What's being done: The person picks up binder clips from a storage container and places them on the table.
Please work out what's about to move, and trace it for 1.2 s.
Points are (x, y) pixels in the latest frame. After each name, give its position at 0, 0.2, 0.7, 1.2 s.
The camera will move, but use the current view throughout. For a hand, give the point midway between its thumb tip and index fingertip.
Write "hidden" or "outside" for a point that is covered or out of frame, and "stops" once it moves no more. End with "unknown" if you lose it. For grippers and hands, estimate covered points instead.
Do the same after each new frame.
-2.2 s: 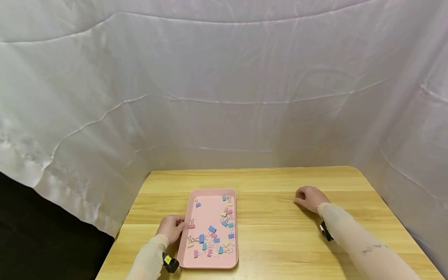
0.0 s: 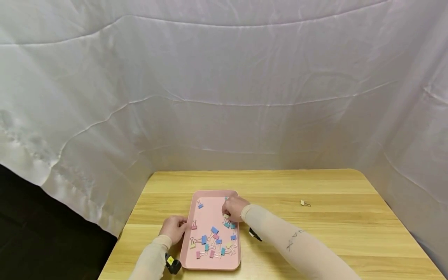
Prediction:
yellow binder clip: (226, 216) (226, 216) (225, 214) (241, 203)
right hand: (227, 217) (227, 218) (226, 216) (242, 203)

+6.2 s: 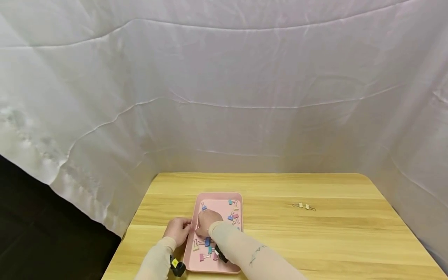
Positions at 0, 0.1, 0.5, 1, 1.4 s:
pink binder clip: (197, 228) (198, 227) (206, 222) (211, 216) (235, 199)
right hand: (201, 230) (203, 229) (210, 224) (216, 218) (236, 201)

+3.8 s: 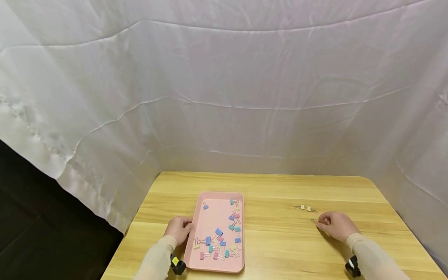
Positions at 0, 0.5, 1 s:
right hand: (318, 223) (298, 208) (268, 201)

